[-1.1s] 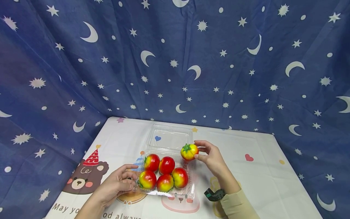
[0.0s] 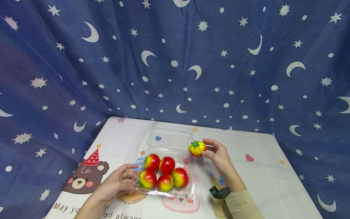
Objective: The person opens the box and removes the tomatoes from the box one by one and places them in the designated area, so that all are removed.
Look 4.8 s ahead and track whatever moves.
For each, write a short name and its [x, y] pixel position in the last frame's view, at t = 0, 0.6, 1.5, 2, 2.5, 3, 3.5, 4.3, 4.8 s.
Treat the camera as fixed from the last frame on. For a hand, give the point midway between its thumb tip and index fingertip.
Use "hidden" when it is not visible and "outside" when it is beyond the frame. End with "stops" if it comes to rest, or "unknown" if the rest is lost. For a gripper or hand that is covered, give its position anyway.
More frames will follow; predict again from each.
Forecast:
red and yellow tomato: [197, 148] [201, 148] [204, 147] stops
right hand: [202, 146] [206, 145] [209, 145] [209, 143] [210, 143] [210, 143] [210, 143] [214, 144] [216, 144]

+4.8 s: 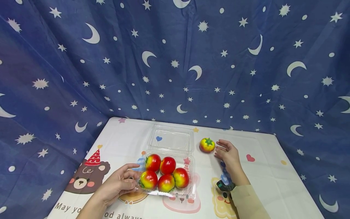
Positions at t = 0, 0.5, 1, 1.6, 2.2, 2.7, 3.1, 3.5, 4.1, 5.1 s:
right hand: [217, 144] [217, 144] [216, 144] [210, 148] [201, 152] [195, 155] [192, 158] [188, 161] [184, 165] [179, 172]

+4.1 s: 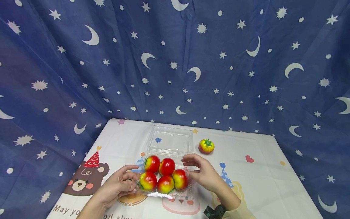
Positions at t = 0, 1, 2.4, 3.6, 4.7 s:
red and yellow tomato: [180, 179] [180, 179] [180, 180] [181, 171] [186, 163]
right hand: [183, 166] [178, 173] [177, 177] [183, 165] [189, 158]

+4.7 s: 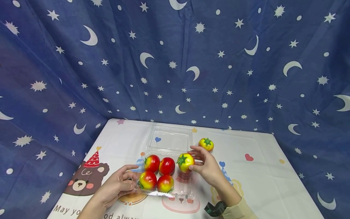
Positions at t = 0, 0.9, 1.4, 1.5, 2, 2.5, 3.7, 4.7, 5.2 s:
red and yellow tomato: [186, 162] [195, 159] [200, 158] [201, 157] [207, 155] [213, 154] [221, 149] stops
right hand: [189, 157] [198, 155] [204, 154] [206, 154] [211, 152] [217, 151] [225, 147] stops

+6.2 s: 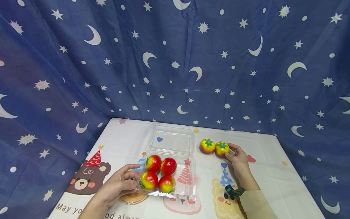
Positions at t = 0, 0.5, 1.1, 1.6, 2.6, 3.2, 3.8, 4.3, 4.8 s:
right hand: [226, 148] [227, 148] [228, 149] [232, 151] [231, 154] [224, 156] [215, 159] [208, 159] [201, 159]

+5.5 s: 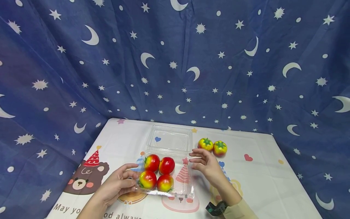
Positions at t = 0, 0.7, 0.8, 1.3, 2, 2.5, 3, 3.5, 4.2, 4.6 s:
left hand: [137, 173] [137, 169] [137, 169] [138, 166] stops
right hand: [192, 157] [184, 157] [182, 157] [178, 158] [172, 159] [170, 158] [168, 158] stops

